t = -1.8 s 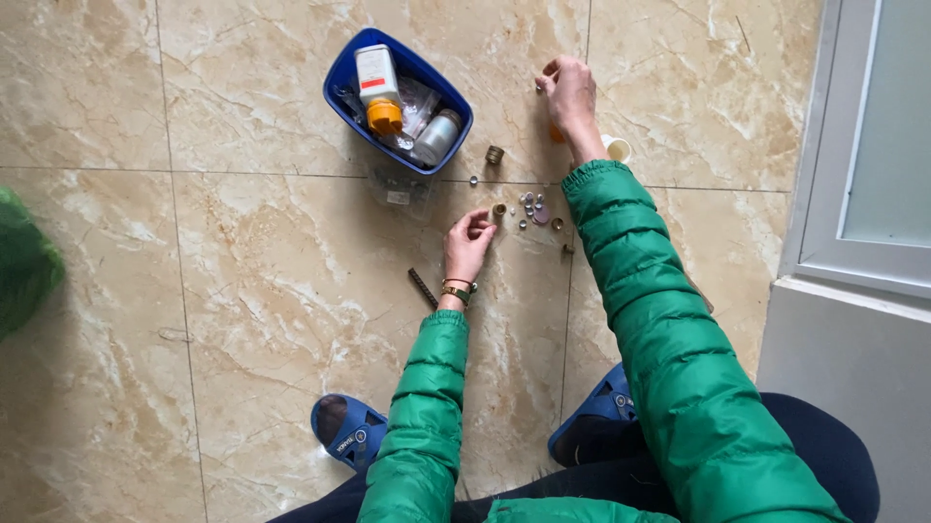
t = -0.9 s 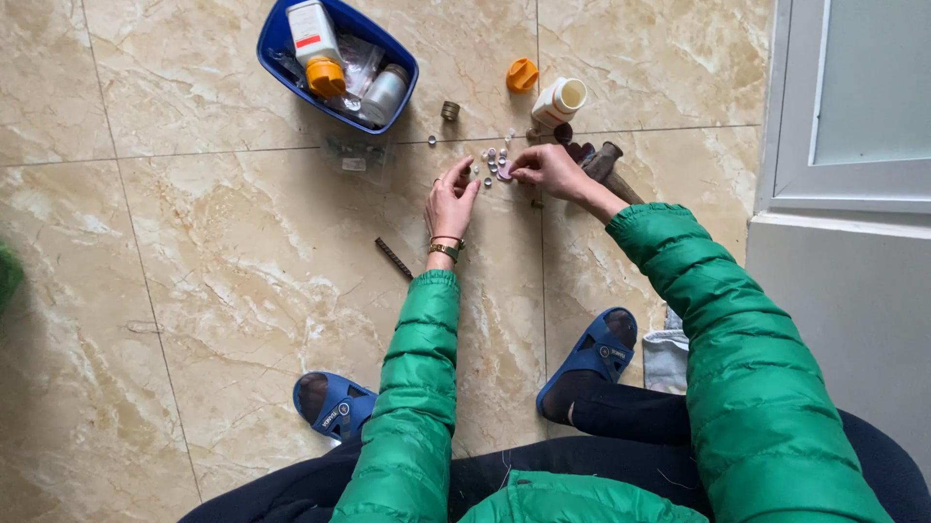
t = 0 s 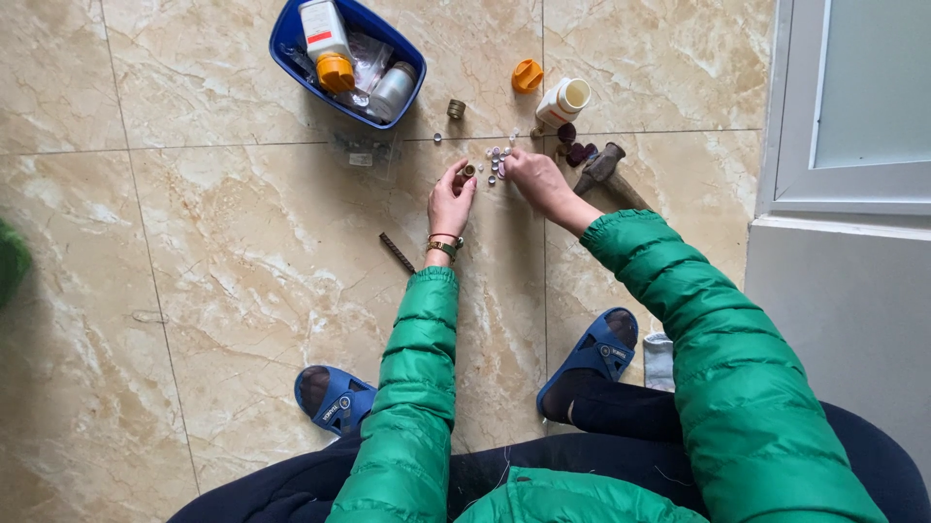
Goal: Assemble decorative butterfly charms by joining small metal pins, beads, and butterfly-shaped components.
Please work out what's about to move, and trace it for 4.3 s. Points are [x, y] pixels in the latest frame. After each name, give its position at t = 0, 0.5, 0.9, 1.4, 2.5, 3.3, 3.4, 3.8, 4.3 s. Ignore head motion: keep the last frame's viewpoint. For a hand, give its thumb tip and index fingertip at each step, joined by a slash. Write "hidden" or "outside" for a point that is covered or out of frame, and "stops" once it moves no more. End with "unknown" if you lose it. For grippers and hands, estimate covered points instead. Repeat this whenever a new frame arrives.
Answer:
pink fabric disc: [502, 169] [503, 165] [479, 163] [471, 155] [469, 166] stops
left hand: [474, 179]/[468, 157] [473, 177]/[467, 157] [461, 172]/[465, 157] [469, 161]/[468, 155] stops
right hand: [509, 171]/[512, 166] [506, 165]/[508, 167] [481, 159]/[480, 160] [478, 151]/[475, 149] [480, 146]/[476, 145] [473, 154]/[470, 145] [469, 163]/[469, 149] [473, 170]/[474, 155] [494, 150]/[491, 139]

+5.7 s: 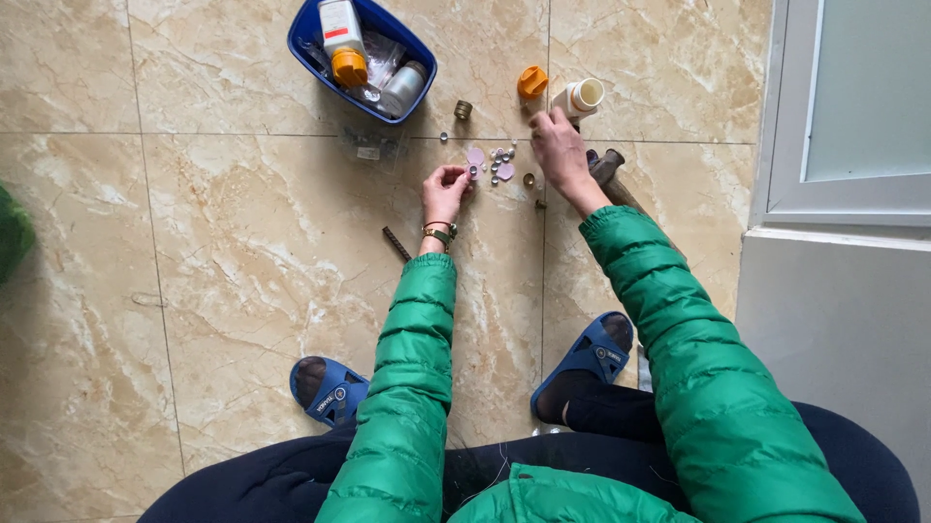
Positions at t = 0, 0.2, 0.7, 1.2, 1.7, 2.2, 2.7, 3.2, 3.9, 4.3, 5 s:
right hand: [536, 140]/[533, 123] [529, 117]/[521, 97] [509, 132]/[510, 127] [476, 167]/[467, 151] [494, 156]/[485, 146] [489, 163]/[486, 163] [489, 157]/[487, 152] [477, 157]/[478, 150] [475, 162]/[476, 155] stops

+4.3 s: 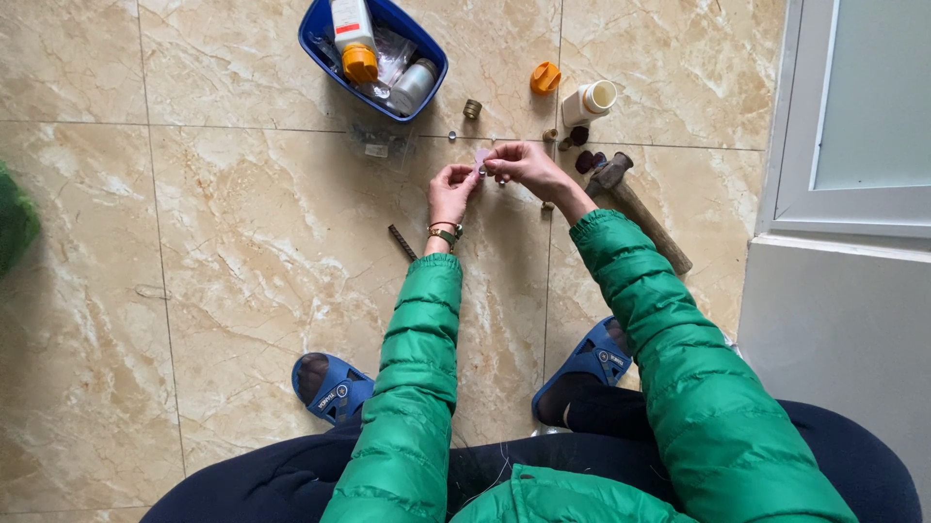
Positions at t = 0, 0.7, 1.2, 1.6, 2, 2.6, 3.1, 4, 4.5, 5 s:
small brass sleeve: [547, 206] [547, 206] [547, 206] [547, 206] [547, 206] [547, 206] [552, 211] [474, 172] stops
right hand: [482, 163]/[482, 158] [479, 166]/[481, 161] [475, 168]/[477, 160] [473, 182]/[475, 167] [478, 176]/[480, 169] [513, 143]/[511, 126] [552, 225]/[547, 204] [467, 180]/[471, 166] [472, 176]/[472, 169] [525, 147]/[527, 143]

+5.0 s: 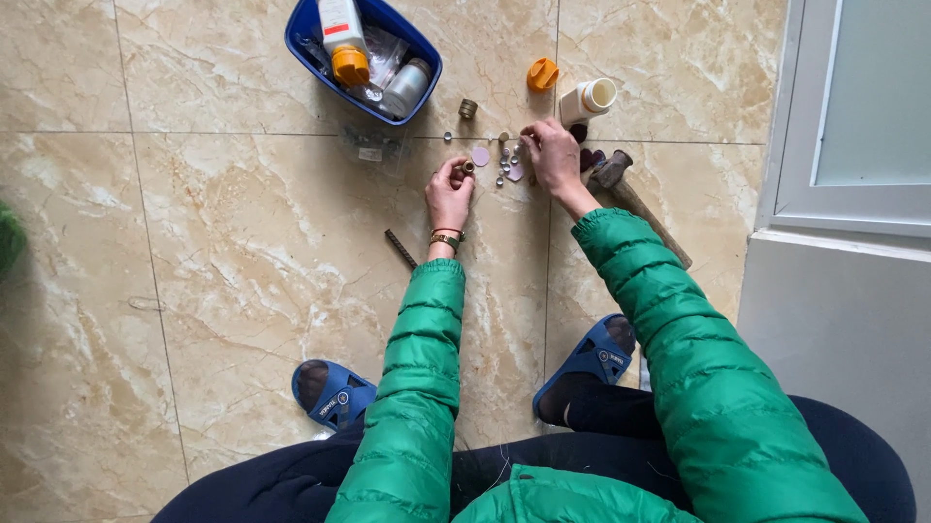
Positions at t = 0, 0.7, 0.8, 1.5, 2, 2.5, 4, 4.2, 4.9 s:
left hand: [470, 177]/[465, 158] [464, 137]/[471, 141] [462, 140]/[466, 145] [464, 141]/[465, 149] [465, 144]/[465, 152] [466, 151]/[467, 155] [459, 154]/[461, 150] [458, 149]/[461, 147] [462, 145]/[463, 144]
right hand: [520, 136]/[522, 132] [461, 141]/[461, 145] [461, 146]/[459, 150] [467, 148]/[466, 146] [465, 148]/[468, 148] [467, 152]/[465, 149] [490, 137]/[493, 136] [477, 138]/[473, 133] [464, 149]/[460, 137]

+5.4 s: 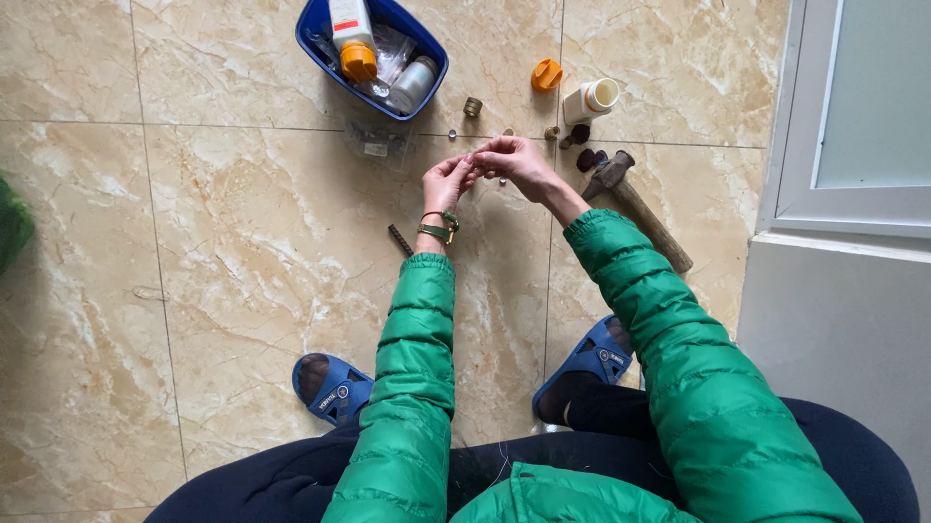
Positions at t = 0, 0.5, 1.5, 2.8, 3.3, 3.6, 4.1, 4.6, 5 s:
brass cylindrical mold: hidden [473, 170] [475, 181] [474, 179] [473, 179] [472, 181] [473, 182] [476, 188] [478, 193]
left hand: [473, 156]/[470, 157] [469, 164]/[468, 152] [470, 171]/[472, 161] [469, 165]/[468, 155] [467, 167]/[467, 157] [470, 171]/[470, 162] [472, 175]/[471, 166] [472, 185]/[473, 176] [472, 183]/[473, 174]
right hand: [477, 157]/[477, 151] [471, 161]/[468, 148] [470, 168]/[476, 163] [473, 165]/[470, 158] [472, 171]/[467, 160] [475, 172]/[470, 163] [473, 176]/[467, 168] [477, 185]/[470, 185] [478, 179]/[472, 177]

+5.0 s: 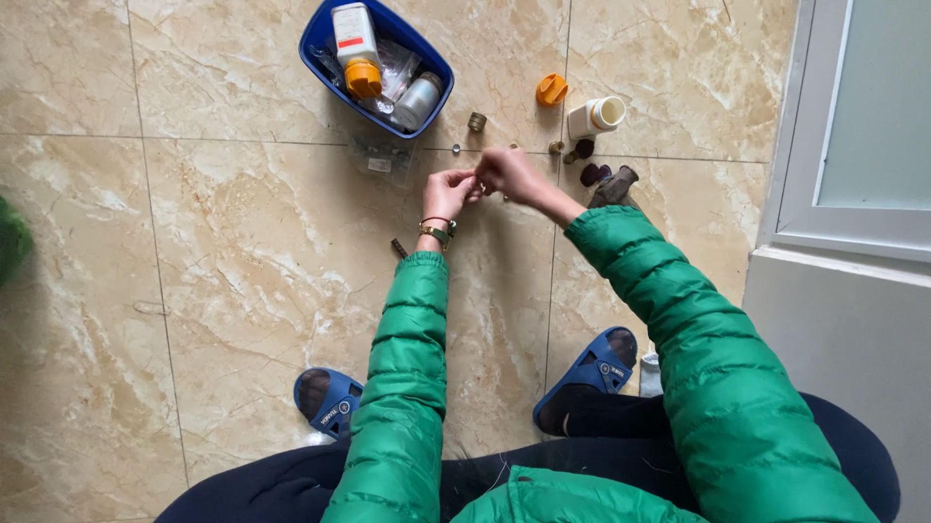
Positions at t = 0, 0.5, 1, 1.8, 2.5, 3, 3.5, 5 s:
hammer with wooden handle: [618, 189] [618, 189] [618, 189] [618, 189] [632, 205] [600, 215] [548, 178] [626, 237]
brass cylindrical mold: [479, 189] [476, 171] [466, 165] stops
small brass punch: [509, 137] [509, 137] [472, 157] [475, 161] stops
left hand: [473, 178]/[474, 170] [481, 177]/[484, 156] [477, 168]/[477, 154] [472, 173]/[476, 159] [479, 171]/[476, 156] [477, 167]/[475, 152] [478, 165]/[478, 155] [486, 165]/[479, 150]
right hand: [480, 175]/[474, 174] [506, 154]/[504, 125] [474, 166]/[476, 160] [466, 164]/[470, 157] [592, 206]/[621, 179] [552, 204]/[560, 192] [500, 168]/[511, 170] [599, 237]/[606, 218]

